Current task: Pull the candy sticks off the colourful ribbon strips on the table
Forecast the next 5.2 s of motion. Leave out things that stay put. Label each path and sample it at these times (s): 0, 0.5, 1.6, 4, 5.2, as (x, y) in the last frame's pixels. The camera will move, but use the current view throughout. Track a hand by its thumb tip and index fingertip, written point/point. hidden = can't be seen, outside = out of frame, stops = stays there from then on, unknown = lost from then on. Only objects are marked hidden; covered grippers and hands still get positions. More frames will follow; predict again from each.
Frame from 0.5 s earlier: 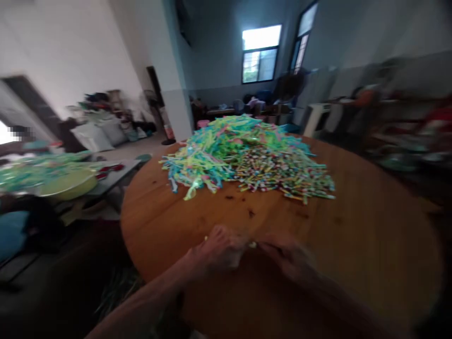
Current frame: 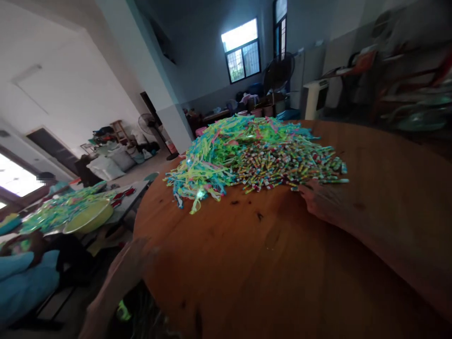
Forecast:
yellow-green ribbon strip: (196, 204) (203, 206) (252, 226) (255, 231) hidden
striped candy stick: (297, 189) (282, 202) (292, 210) (266, 228) hidden
left hand: (153, 248)/(151, 241) (201, 212)/(200, 215) (241, 230)/(246, 231) (253, 234)/(254, 241) (151, 238)/(152, 235)
right hand: (305, 199)/(301, 194) (293, 209)/(281, 202) (302, 219)/(290, 217) (268, 233)/(263, 239) (326, 195)/(324, 197)

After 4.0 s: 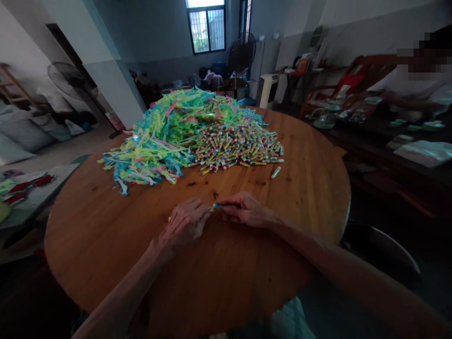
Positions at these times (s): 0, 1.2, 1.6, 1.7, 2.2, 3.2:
blue ribbon strip: (124, 187) (124, 187) (113, 193) (113, 200) (190, 214) (213, 200)
striped candy stick: hidden hidden hidden (257, 171) (240, 188) (224, 194)
left hand: (206, 213)/(207, 220) (71, 238)/(74, 232) (139, 201)/(138, 203) (147, 205)/(145, 208) (180, 216)/(186, 219) (208, 205)/(210, 209)
right hand: (220, 210)/(215, 216) (268, 174)/(266, 175) (266, 177)/(263, 172) (264, 178)/(259, 172) (244, 195)/(237, 192) (225, 194)/(221, 197)

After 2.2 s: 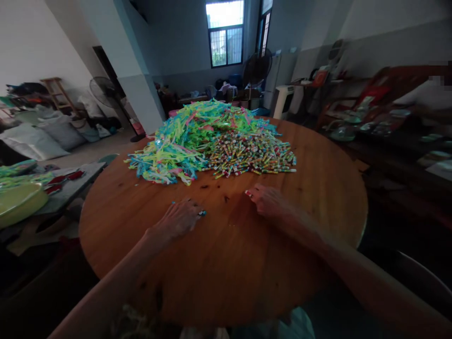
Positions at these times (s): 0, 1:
blue ribbon strip: (201, 214) (223, 203)
striped candy stick: (249, 194) (235, 198)
left hand: (192, 215)/(197, 219) (218, 207)/(220, 211)
right hand: (253, 201)/(246, 198) (236, 197)/(232, 200)

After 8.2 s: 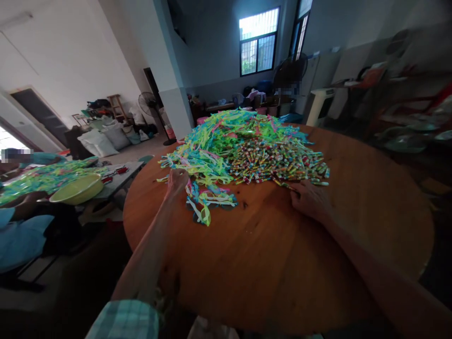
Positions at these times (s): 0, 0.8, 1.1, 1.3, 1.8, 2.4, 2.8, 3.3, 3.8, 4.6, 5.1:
blue ribbon strip: (183, 208) (200, 230) (207, 236) (227, 239) (251, 222) (252, 224) (254, 226) (255, 225) (254, 226) (254, 227) (167, 227)
striped candy stick: (287, 186) (281, 185) (274, 209) (272, 214) (264, 220) (264, 222) (266, 224) (266, 222) (264, 224) (264, 227) (186, 215)
left hand: (186, 176)/(189, 176) (193, 235)/(199, 227) (200, 240)/(205, 241) (218, 241)/(222, 245) (242, 227)/(246, 230) (246, 227)/(248, 230) (247, 227)/(248, 233) (250, 224)/(248, 232) (249, 227)/(245, 235) (241, 229)/(247, 235) (181, 233)/(189, 225)
right hand: (292, 191)/(290, 186) (285, 193)/(286, 194) (277, 212)/(277, 215) (275, 218)/(274, 219) (268, 226)/(259, 222) (268, 229)/(257, 225) (269, 232)/(258, 223) (269, 229)/(260, 224) (268, 230)/(259, 223) (269, 236)/(259, 229) (273, 190)/(276, 198)

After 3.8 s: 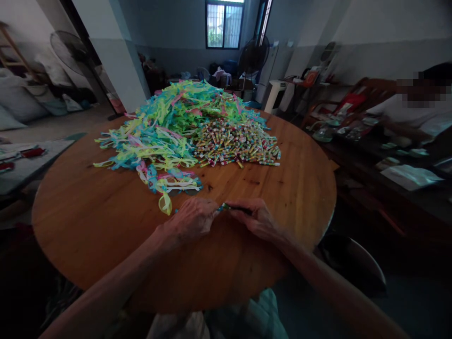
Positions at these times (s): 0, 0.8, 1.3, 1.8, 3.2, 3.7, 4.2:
blue ribbon strip: (218, 209) (219, 210) (107, 226) hidden hidden hidden hidden
striped candy stick: (228, 206) (228, 209) (135, 208) hidden hidden hidden hidden
striped candy stick: hidden hidden (241, 165) hidden (209, 194) (210, 198) (210, 199)
yellow-green ribbon strip: (165, 203) (165, 203) (165, 203) (165, 203) (197, 207) (202, 202) (203, 203)
left hand: (213, 211)/(210, 219) (205, 215)/(211, 220) (127, 232)/(140, 220) (137, 214)/(129, 227) (191, 209)/(189, 216) (201, 205)/(200, 209) (198, 205)/(197, 212)
right hand: (231, 212)/(223, 207) (232, 218)/(223, 212) (237, 172)/(239, 180) unknown

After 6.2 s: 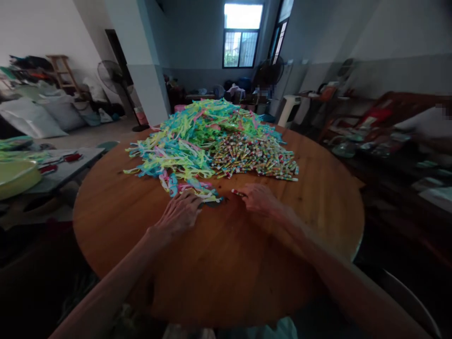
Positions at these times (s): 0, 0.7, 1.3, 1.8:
striped candy stick: (241, 180) (233, 199) (230, 202) (228, 203)
blue ribbon strip: (213, 200) (214, 213) (217, 206) (217, 207)
left hand: (198, 208)/(201, 205) (214, 218)/(213, 213) (212, 209)/(213, 213) (213, 211)/(213, 214)

